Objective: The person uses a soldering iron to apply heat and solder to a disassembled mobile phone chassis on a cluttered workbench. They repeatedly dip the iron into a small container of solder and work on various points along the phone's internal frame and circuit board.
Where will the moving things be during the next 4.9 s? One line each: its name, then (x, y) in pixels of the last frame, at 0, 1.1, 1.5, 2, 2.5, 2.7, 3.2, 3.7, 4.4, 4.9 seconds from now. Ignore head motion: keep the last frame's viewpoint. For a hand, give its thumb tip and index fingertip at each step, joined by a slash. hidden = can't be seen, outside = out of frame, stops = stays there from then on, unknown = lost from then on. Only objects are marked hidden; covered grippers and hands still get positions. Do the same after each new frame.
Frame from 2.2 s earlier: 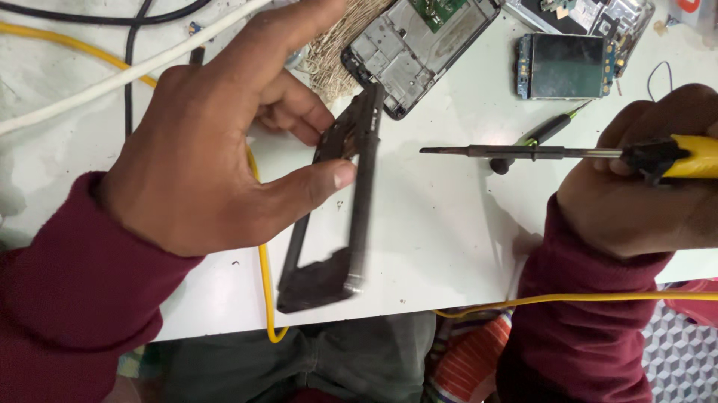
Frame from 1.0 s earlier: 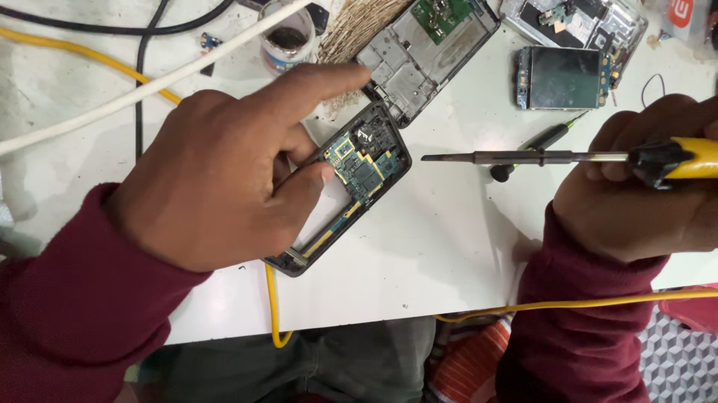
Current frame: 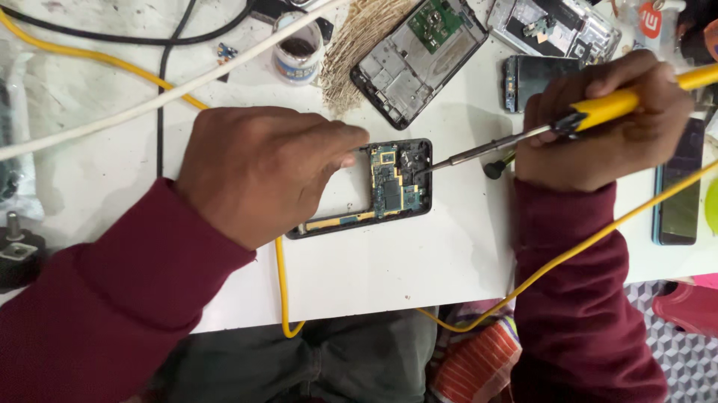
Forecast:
black phone chassis with exposed circuit board: (359, 188) (400, 174) (411, 139) (408, 122) (409, 111) (416, 111) (416, 106) (415, 105) (407, 98) (413, 101)
yellow soldering iron: (589, 114) (614, 102) (619, 106) (614, 99) (627, 95) (651, 97) (700, 96) outside (701, 113) (708, 111)
left hand: (347, 153)/(358, 140) (376, 139)/(359, 140) (372, 111)/(357, 104) (353, 157)/(368, 109) (356, 147)/(365, 95) (361, 146)/(368, 94) (363, 144)/(385, 49) (362, 147)/(390, 52) (358, 140)/(383, 38) (365, 140)/(387, 31)
right hand: (688, 73)/(602, 111) (709, 48)/(619, 75) (714, 57)/(621, 76) (709, 64)/(615, 79) outside/(634, 72) outside/(666, 73) outside/(714, 78) outside outside/(692, 89) outside/(687, 103)

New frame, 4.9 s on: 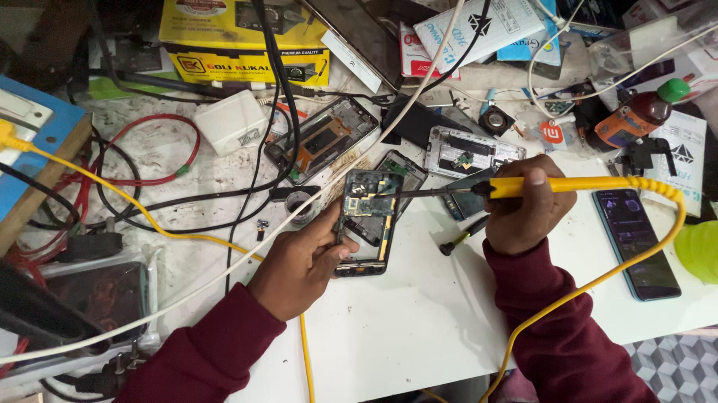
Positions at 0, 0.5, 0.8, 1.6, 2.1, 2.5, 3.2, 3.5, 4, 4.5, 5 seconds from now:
black phone chassis with exposed circuit board: (367, 222) (369, 223) (371, 225) (372, 229) (375, 232) (375, 232) (372, 233) (369, 228) (370, 227) (371, 228) (363, 243)
yellow soldering iron: (510, 187) (513, 185) (516, 187) (512, 229) (514, 248) (510, 253) (491, 267) (485, 261) (474, 266) (471, 255) (466, 259)
left hand: (345, 250)/(343, 192) (343, 250)/(345, 196) (344, 250)/(347, 193) (343, 252)/(350, 198) (344, 255)/(352, 207) (345, 255)/(353, 208) (342, 257)/(350, 210) (340, 252)/(347, 202) (340, 251)/(347, 202) (343, 251)/(348, 202) (350, 251)/(347, 213)
right hand: (546, 170)/(510, 184) (556, 166)/(509, 180) (560, 171)/(514, 183) (537, 233)/(525, 217) (540, 256)/(527, 231) (532, 259)/(525, 237) (493, 262)/(497, 243) (486, 257)/(491, 238) (474, 258)/(487, 246) (467, 254)/(484, 239) (469, 255)/(481, 238)

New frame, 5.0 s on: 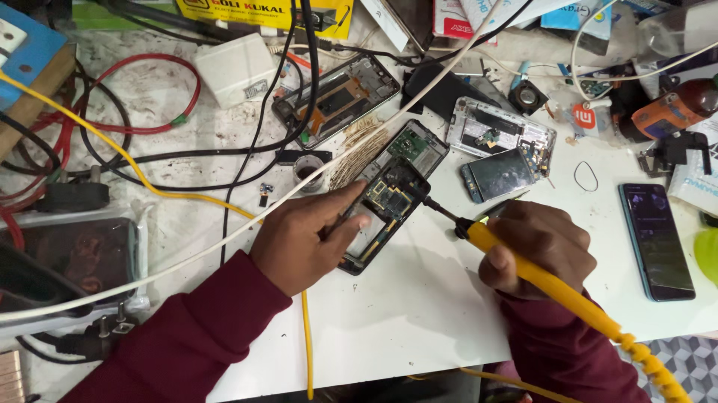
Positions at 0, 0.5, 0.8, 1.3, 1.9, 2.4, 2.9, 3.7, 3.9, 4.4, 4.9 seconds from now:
black phone chassis with exposed circuit board: (378, 215) (368, 205) (371, 209) (376, 212) (376, 213) (375, 215) (375, 214) (376, 218) (373, 205) (365, 209) (389, 198)
yellow soldering iron: (494, 244) (529, 236) (522, 234) (507, 237) (498, 247) (494, 247) (500, 248) (554, 177) (546, 167) (551, 195) (576, 194)
left hand: (364, 223)/(363, 180) (349, 207)/(349, 176) (354, 209)/(354, 177) (357, 210)/(360, 180) (354, 210)/(360, 180) (355, 211)/(361, 181) (355, 212)/(361, 179) (358, 216)/(357, 187) (353, 205)/(353, 174) (349, 221)/(340, 180) (373, 228)/(359, 159)
right hand: (499, 241)/(513, 222) (558, 247)/(560, 229) (552, 244)/(547, 223) (525, 245)/(521, 216) (515, 251)/(507, 226) (509, 253)/(503, 229) (517, 269)/(508, 227) (625, 157)/(553, 173) (622, 148)/(545, 159) (623, 180)/(545, 178) (658, 179)/(562, 178)

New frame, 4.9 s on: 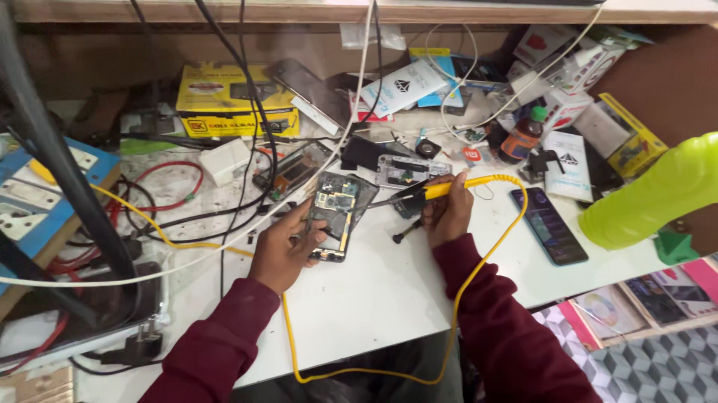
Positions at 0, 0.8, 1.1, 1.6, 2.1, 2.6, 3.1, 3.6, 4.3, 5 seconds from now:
black phone chassis with exposed circuit board: (332, 217) (342, 230) (341, 231) (344, 231) (341, 229) (338, 232) (339, 227) (338, 230) stops
yellow soldering iron: (438, 189) (434, 169) (431, 169) (427, 174) (426, 178) stops
left hand: (323, 236)/(311, 199) (331, 255)/(321, 205) (331, 257)/(321, 206) (330, 255)/(325, 208) (325, 244)/(323, 209) (318, 243)/(321, 210) stops
right hand: (468, 168)/(430, 184) (458, 145)/(427, 163) (460, 148)/(427, 162) (455, 152)/(422, 171) (450, 161)/(419, 172) (462, 167)/(428, 166) (458, 162)/(429, 168) (448, 157)/(427, 173) (448, 157)/(431, 172) (453, 156)/(436, 173)

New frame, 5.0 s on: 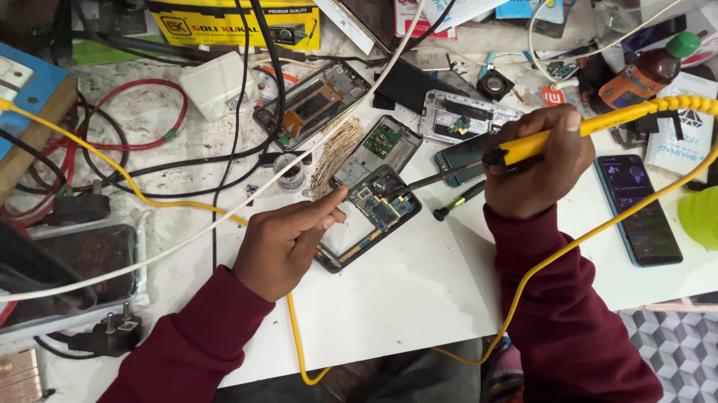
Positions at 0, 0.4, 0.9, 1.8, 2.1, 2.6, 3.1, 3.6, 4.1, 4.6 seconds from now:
black phone chassis with exposed circuit board: (363, 218) (362, 217) (359, 216) (357, 216) (356, 215) (355, 215) (353, 217) (356, 219) (356, 219) (348, 212)
yellow soldering iron: (523, 148) (515, 152) (512, 155) (507, 159) (506, 159) (506, 159) (502, 160) (506, 156) (509, 151) (502, 151)
left hand: (330, 221)/(343, 184) (329, 223)/(342, 185) (326, 221)/(338, 185) (326, 223)/(337, 187) (326, 221)/(336, 185) (322, 220)/(336, 186) (318, 222)/(335, 187) (318, 221)/(336, 190) (320, 220)/(338, 190) (316, 213)/(328, 184)
right hand: (582, 119)/(530, 137) (573, 124)/(522, 140) (565, 128)/(523, 143) (559, 137)/(520, 149) (559, 138)/(518, 149) (558, 140)/(516, 150) (551, 141)/(512, 149) (556, 132)/(512, 146) (563, 127)/(513, 141) (534, 139)/(501, 139)

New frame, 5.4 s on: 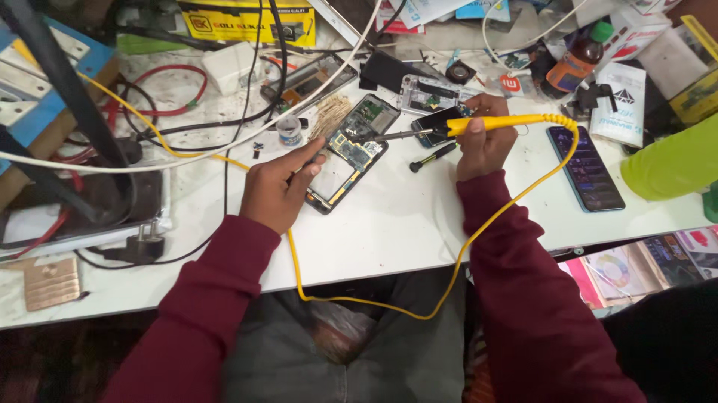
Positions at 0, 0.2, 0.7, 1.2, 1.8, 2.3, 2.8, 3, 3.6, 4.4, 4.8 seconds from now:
black phone chassis with exposed circuit board: (341, 168) (339, 169) (342, 175) (342, 178) (340, 178) (342, 178) (344, 185) (343, 188) (344, 186) (344, 185) (335, 164)
yellow soldering iron: (461, 125) (461, 128) (464, 137) (463, 137) (462, 139) (465, 137) (457, 148) (452, 160) (466, 162) (454, 171) (455, 175)
left hand: (317, 166)/(319, 137) (315, 170)/(317, 140) (318, 174)/(321, 146) (320, 175)/(322, 146) (320, 178)/(324, 149) (321, 178)/(325, 150) (329, 182)/(328, 159) (326, 183)/(327, 162) (315, 181)/(327, 155) (351, 230)/(325, 154) (316, 201)/(312, 133)
right hand: (476, 110)/(468, 96) (476, 119)/(470, 104) (477, 129)/(471, 114) (477, 128)/(470, 113) (478, 129)/(472, 114) (484, 132)/(483, 109) (468, 137)/(475, 114) (454, 152)/(465, 125) (459, 165)/(453, 145) (444, 167)/(440, 155) (454, 173)/(443, 157)

